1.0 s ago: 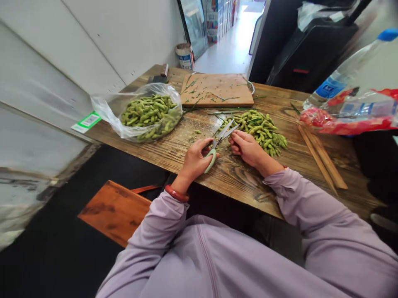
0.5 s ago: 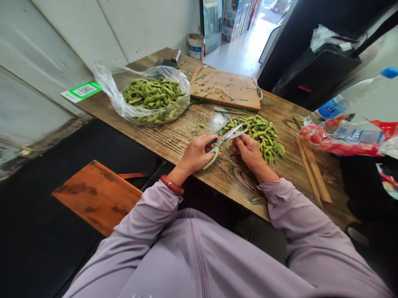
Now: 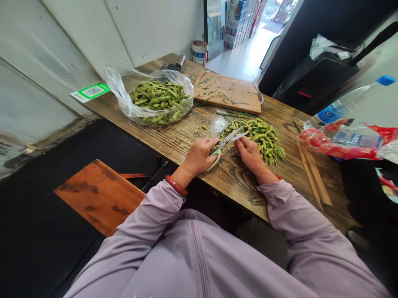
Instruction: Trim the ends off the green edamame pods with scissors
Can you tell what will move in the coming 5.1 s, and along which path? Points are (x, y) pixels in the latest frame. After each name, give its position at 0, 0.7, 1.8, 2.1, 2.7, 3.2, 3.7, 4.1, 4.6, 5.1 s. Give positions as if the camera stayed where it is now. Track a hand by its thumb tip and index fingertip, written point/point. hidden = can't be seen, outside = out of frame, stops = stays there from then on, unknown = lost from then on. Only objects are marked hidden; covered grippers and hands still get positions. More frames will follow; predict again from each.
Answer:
scissors with pale green handles: (220, 146) (214, 137) (219, 140) (220, 143) (220, 144) (221, 144) (222, 145) (215, 137) (210, 134) (215, 135)
handful of green edamame pods: (238, 144) hidden (236, 139) (236, 140) (235, 143) (235, 142) (236, 142) (235, 138) (238, 135) (257, 134)
left hand: (221, 153)/(220, 142) (215, 146)/(213, 134) (219, 152)/(218, 139) (221, 154)/(220, 139) (223, 156)/(221, 139) (223, 156)/(222, 140) (223, 155)/(221, 139) (217, 146)/(215, 137) (216, 141)/(211, 132) (215, 144)/(214, 134)

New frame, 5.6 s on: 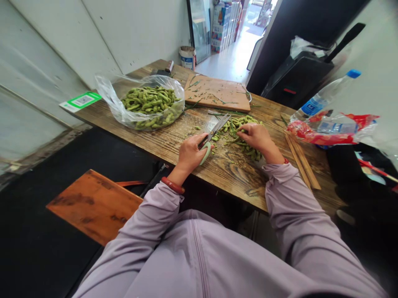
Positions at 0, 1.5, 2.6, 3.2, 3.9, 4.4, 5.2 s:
handful of green edamame pods: (243, 132) (228, 141) (232, 130) (230, 132) (228, 134) (227, 136) (232, 132)
right hand: (237, 135)/(237, 134) (224, 144)/(223, 144) (225, 133)/(230, 139) (226, 130)/(226, 133) (223, 133)/(223, 138) (222, 133)/(222, 139) (233, 126)/(228, 127)

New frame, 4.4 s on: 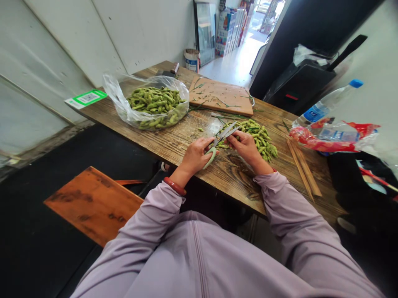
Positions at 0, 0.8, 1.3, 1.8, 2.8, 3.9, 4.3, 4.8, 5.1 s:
scissors with pale green handles: (216, 142) (212, 137) (214, 141) (216, 142) (212, 138) (209, 135) stops
handful of green edamame pods: (231, 138) (236, 135) (237, 134) (232, 136) (237, 137) (232, 130) (240, 131) (231, 129) (234, 131)
left hand: (216, 151)/(216, 140) (213, 147)/(211, 135) (217, 153)/(215, 139) (217, 153)/(216, 139) (212, 148)/(211, 136) stops
right hand: (226, 136)/(225, 141) (237, 129)/(231, 129) (233, 131)/(232, 128) (227, 135)/(225, 137) (235, 130)/(233, 130) (228, 131)/(225, 131) (237, 128)/(236, 124) (228, 128)/(228, 127) (232, 132)/(231, 132)

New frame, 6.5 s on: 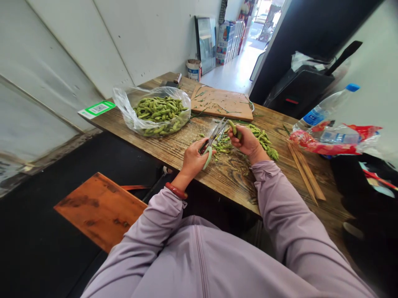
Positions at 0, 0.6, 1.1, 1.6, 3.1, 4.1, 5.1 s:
scissors with pale green handles: (210, 142) (214, 144) (217, 145) (216, 145) (219, 149) (220, 149) (216, 144)
handful of green edamame pods: (235, 131) (275, 134) (276, 163) (263, 145) (239, 143) (237, 144) (243, 146)
left hand: (213, 150)/(210, 139) (214, 153)/(213, 142) (217, 155)/(217, 143) (215, 154)/(216, 143) (221, 160)/(219, 144) (220, 157)/(220, 147) (216, 154)/(216, 143)
right hand: (233, 121)/(232, 132) (270, 114)/(270, 123) (266, 162)/(267, 163) (254, 143)/(251, 144) (234, 140)/(232, 143) (230, 142)/(230, 147) (238, 138)/(238, 140)

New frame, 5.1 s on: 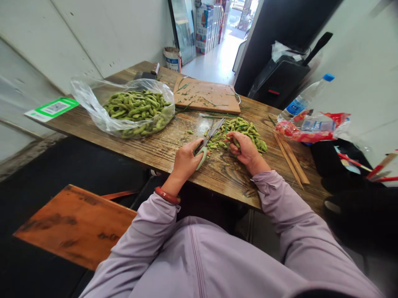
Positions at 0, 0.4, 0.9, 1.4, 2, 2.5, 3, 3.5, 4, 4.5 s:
scissors with pale green handles: (206, 142) (207, 144) (210, 148) (210, 147) (206, 143) (198, 137) (198, 143) (201, 137) stops
handful of green edamame pods: (234, 142) (232, 138) (232, 138) (230, 139) (230, 141) (238, 132) hidden hidden hidden hidden
green edamame pod: hidden hidden hidden hidden hidden hidden hidden hidden (254, 142) (237, 129)
left hand: (207, 152)/(206, 141) (210, 154)/(208, 141) (213, 159)/(211, 143) (213, 157)/(210, 143) (207, 152)/(206, 142) (202, 147)/(196, 134) (202, 148)/(197, 136) (203, 147)/(199, 134) stops
right hand: (229, 134)/(228, 136) (226, 137)/(227, 135) (225, 136)/(226, 136) (224, 137)/(223, 138) (222, 138)/(223, 138) (232, 116)/(233, 123) (122, 45)/(132, 50) (253, 108)/(254, 102) (246, 143)/(250, 137) (234, 121)/(232, 119)

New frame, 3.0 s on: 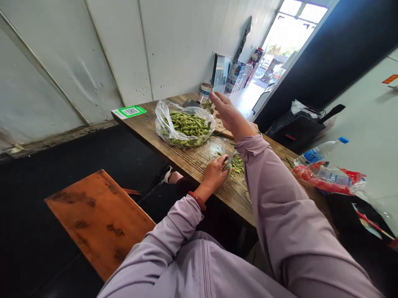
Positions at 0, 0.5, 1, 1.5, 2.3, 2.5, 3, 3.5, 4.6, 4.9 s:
scissors with pale green handles: (229, 162) (233, 158) (234, 159) (233, 161) (234, 161) (234, 162) (233, 160) (237, 163) (241, 173) (242, 173)
green edamame pod: hidden hidden (274, 176) (264, 160) (276, 158) (276, 167) (271, 170) (261, 171) stops
left hand: (232, 168)/(229, 157) (233, 166)/(231, 155) (233, 167)/(232, 156) (233, 168)/(232, 157) (235, 171)/(233, 159) (235, 171)/(233, 159) (234, 169)/(231, 158) (237, 174)/(235, 161) (238, 184)/(242, 167) (238, 184)/(243, 168)
right hand: (212, 92)/(210, 92) (282, 147)/(282, 143) (267, 174)/(271, 170) (264, 153)/(261, 150) (273, 157)/(268, 155) (279, 159)/(273, 165) (266, 167)/(265, 168) (262, 168)/(255, 170) (259, 169)/(255, 169) (256, 170)/(253, 171)

